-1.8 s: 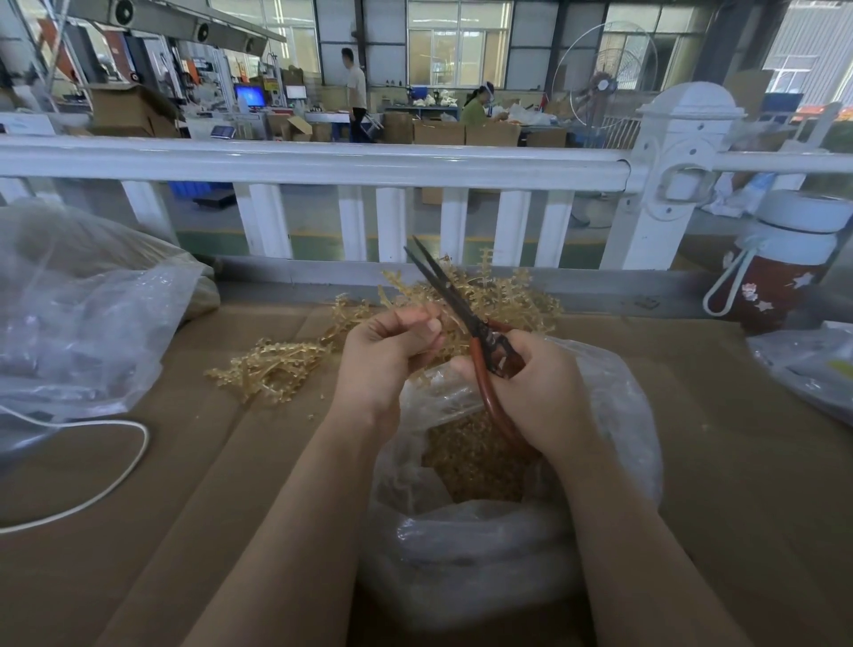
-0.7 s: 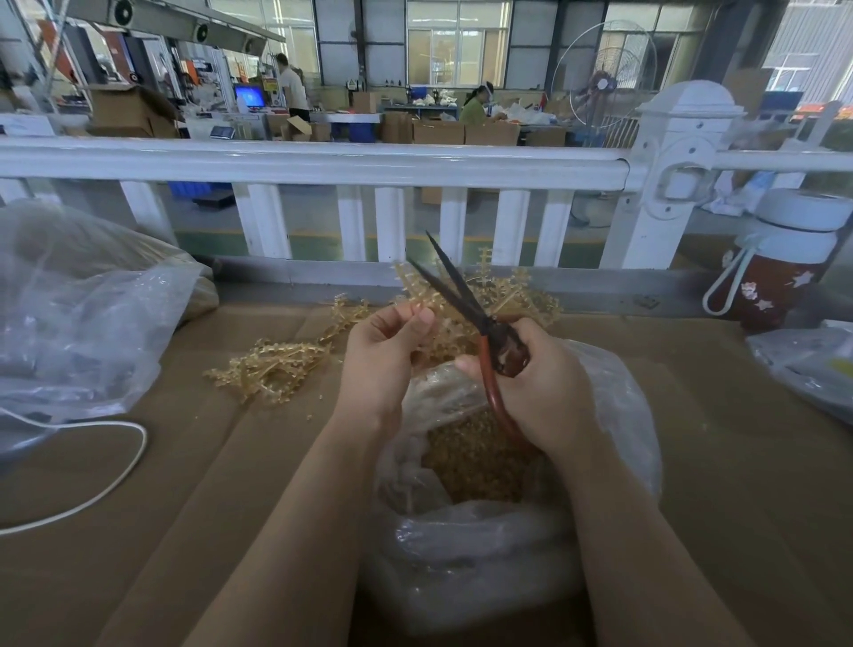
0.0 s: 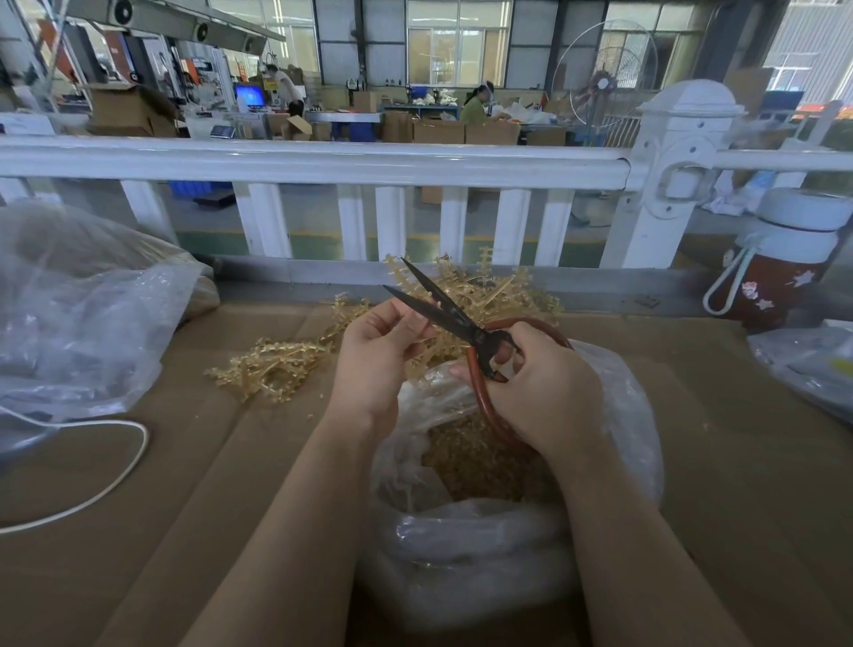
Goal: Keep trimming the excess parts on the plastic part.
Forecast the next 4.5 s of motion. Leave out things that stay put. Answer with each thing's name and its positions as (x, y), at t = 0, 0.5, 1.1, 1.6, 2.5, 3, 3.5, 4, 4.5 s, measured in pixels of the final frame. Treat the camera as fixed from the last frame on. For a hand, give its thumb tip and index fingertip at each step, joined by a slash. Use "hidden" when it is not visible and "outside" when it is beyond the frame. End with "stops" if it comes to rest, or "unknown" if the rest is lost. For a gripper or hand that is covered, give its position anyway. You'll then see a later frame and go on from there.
red-handled scissors: (480, 337) (480, 339) (482, 335) (481, 338) (502, 316) (485, 334) (479, 341) stops
amber plastic sprue: (420, 310) (420, 307) (419, 306) (421, 308) (463, 340) (436, 314) (427, 320) stops
left hand: (420, 311)/(439, 312) (422, 308)/(434, 313) (428, 314)/(436, 321) (430, 312)/(437, 310) (466, 337)/(463, 336) (435, 315)/(442, 315) (427, 321)/(436, 320) stops
right hand: (449, 367)/(493, 362) (446, 369)/(489, 364) (448, 363)/(493, 362) (451, 364)/(492, 367) (472, 349)/(478, 347) (446, 366)/(481, 349) (445, 374)/(486, 360) stops

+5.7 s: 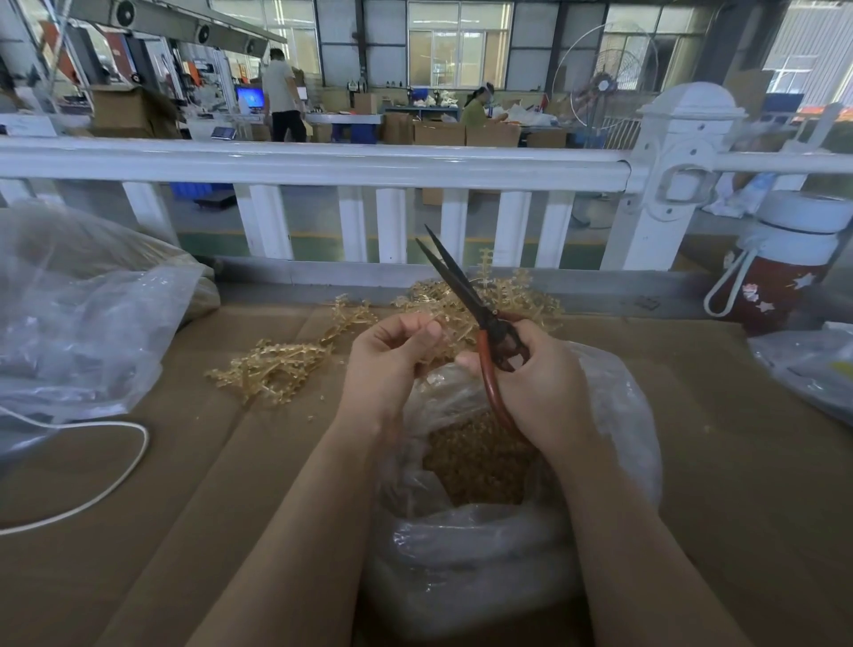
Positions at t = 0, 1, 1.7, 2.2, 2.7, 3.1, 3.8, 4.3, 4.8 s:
red-handled scissors: (490, 324) (476, 346) stops
amber plastic sprue: (437, 327) (428, 323) (427, 323) (428, 318) stops
left hand: (439, 328)/(443, 330) (427, 324)/(433, 325) (421, 328)/(432, 325) (428, 320)/(439, 319) (413, 303)/(426, 304) (414, 312)/(422, 305) (417, 315)/(423, 310) (420, 314)/(430, 311) (421, 314)/(423, 310)
right hand: (455, 353)/(483, 346) (441, 375)/(483, 368) (445, 369)/(494, 370) (450, 369)/(488, 372) (450, 370)/(494, 375) (446, 376)/(484, 374) (447, 372)/(490, 363) stops

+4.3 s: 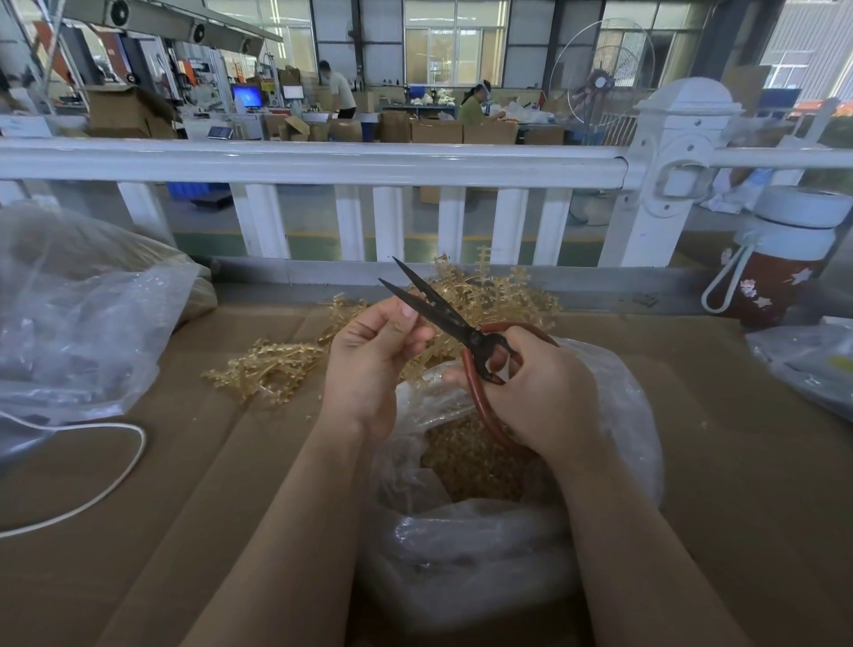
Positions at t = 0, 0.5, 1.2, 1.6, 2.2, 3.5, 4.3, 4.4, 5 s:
red-handled scissors: (477, 341) (478, 342) (476, 342) (496, 327) (494, 327) (540, 295) (528, 297) (526, 299) (507, 309)
amber plastic sprue: (418, 316) (419, 317) (416, 318) (385, 350) (367, 345) (458, 333) (444, 330) (444, 332) (430, 328)
left hand: (417, 313)/(427, 310) (418, 313)/(420, 309) (413, 310)/(419, 311) (367, 312)/(364, 310) (366, 318)/(366, 312) (425, 290)/(449, 306) (442, 322)/(437, 319) (446, 325)/(439, 320) (456, 338)/(444, 323)
right hand: (445, 371)/(483, 361) (448, 368)/(487, 365) (446, 367)/(484, 364) (461, 354)/(494, 357) (461, 353)/(486, 349) (487, 340)/(494, 327) (482, 335)/(491, 330) (480, 338)/(488, 335) (464, 344)/(485, 336)

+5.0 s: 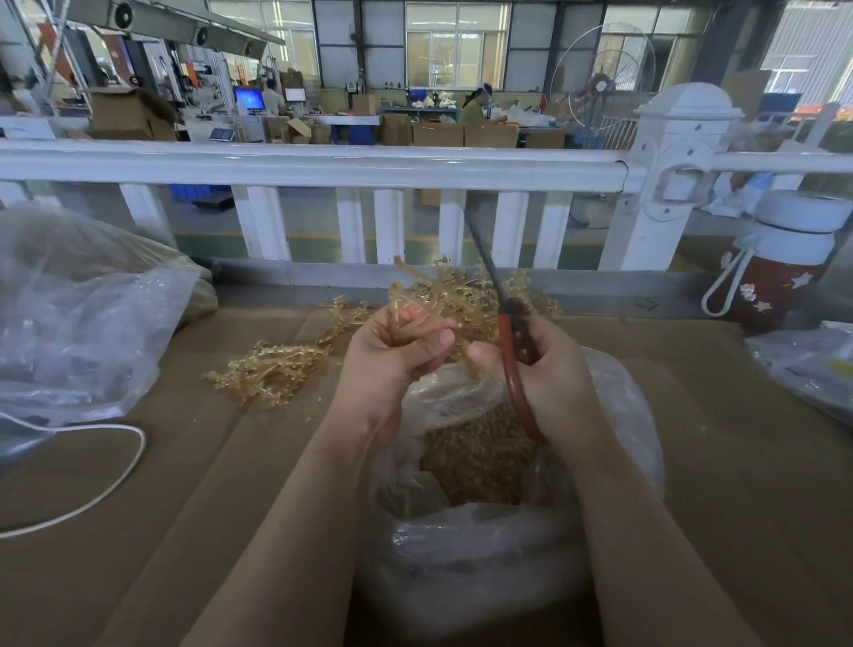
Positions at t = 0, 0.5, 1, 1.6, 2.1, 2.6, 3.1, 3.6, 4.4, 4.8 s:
red-handled scissors: (507, 312) (480, 345) (478, 347) (480, 345) (479, 346) stops
amber plastic sprue: (429, 331) (405, 308) (401, 308) (405, 321) (410, 320) (415, 319) (415, 317) (419, 334) (421, 344) (420, 344)
left hand: (455, 341)/(443, 326) (432, 328)/(417, 316) (428, 328)/(412, 311) (427, 326)/(415, 323) (428, 332)/(423, 340) (427, 331)/(426, 330) (411, 317)/(416, 308) (418, 325)/(418, 321) (418, 330)/(418, 333) (415, 330)/(415, 333)
right hand: (463, 347)/(485, 339) (446, 385)/(482, 359) (455, 374)/(487, 368) (455, 372)/(485, 361) (451, 374)/(485, 359) (455, 369)/(485, 364) (451, 372)/(490, 369) (459, 368)/(493, 367) (451, 371)/(485, 365) (452, 368)/(482, 366)

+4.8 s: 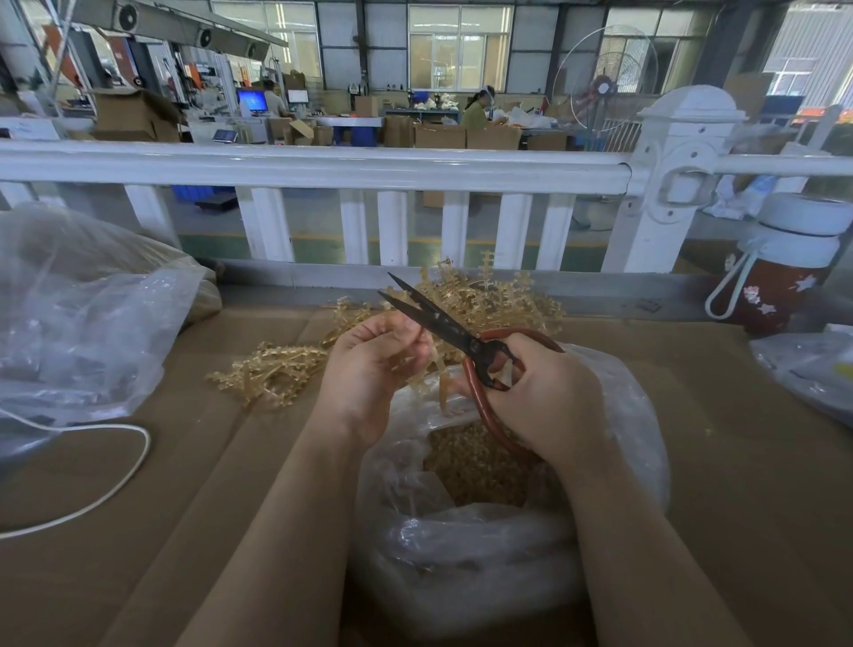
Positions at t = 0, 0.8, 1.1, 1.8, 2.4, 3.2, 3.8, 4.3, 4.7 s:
red-handled scissors: (477, 350) (508, 329) (510, 330) (502, 336) (511, 329) (493, 328) (510, 328) (526, 306) (530, 301)
amber plastic sprue: (426, 344) (349, 310) (307, 344) (268, 369) stops
amber plastic sprue: hidden hidden hidden hidden (411, 344) (433, 362) (368, 295) (443, 335) (450, 330)
left hand: (420, 330)/(420, 333) (337, 305)/(341, 306) (307, 341)/(288, 345) (428, 356)/(408, 382) (398, 346)/(395, 340) (441, 345)/(444, 345) (379, 284)/(386, 287) (445, 318)/(447, 322) (453, 350)/(450, 369)
right hand: (457, 368)/(486, 367) (476, 351)/(509, 358) (478, 351)/(507, 353) (480, 353)/(509, 365) (480, 348)/(511, 350) (483, 364)/(498, 357) (502, 347)/(520, 358) (490, 330)/(494, 350) (491, 328)/(496, 316)

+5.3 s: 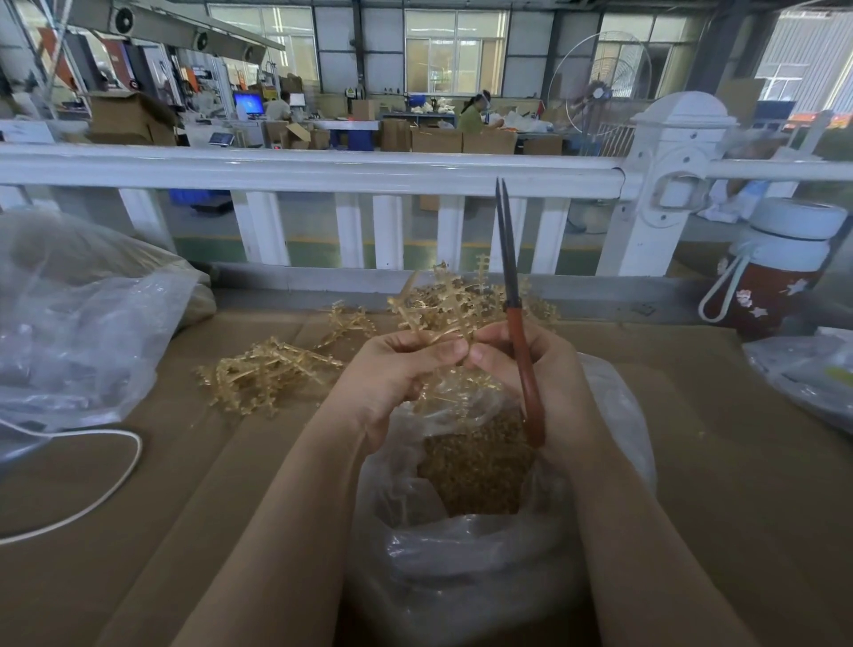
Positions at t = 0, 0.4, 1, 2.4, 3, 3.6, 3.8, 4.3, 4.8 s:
red-handled scissors: (514, 310) (476, 353) (524, 310) (506, 314) (499, 335) (486, 349) (476, 357) stops
amber plastic sprue: (450, 339) (402, 320) (433, 353) (464, 359) (417, 333) (408, 326) (399, 320) stops
left hand: (470, 350)/(460, 358) (424, 320)/(427, 325) (442, 339)/(453, 333) (480, 373)/(473, 366) (437, 336)/(436, 337) (428, 325)/(431, 323) (421, 331)/(420, 330) (416, 330)/(420, 326) (410, 329)/(415, 327)
right hand: (473, 350)/(475, 337) (459, 378)/(466, 388) (497, 320)/(474, 354) (464, 350)/(474, 357) (456, 363)/(480, 354) (452, 380)/(480, 375) (444, 393)/(479, 384) (441, 395)/(467, 372) (447, 387)/(471, 370)

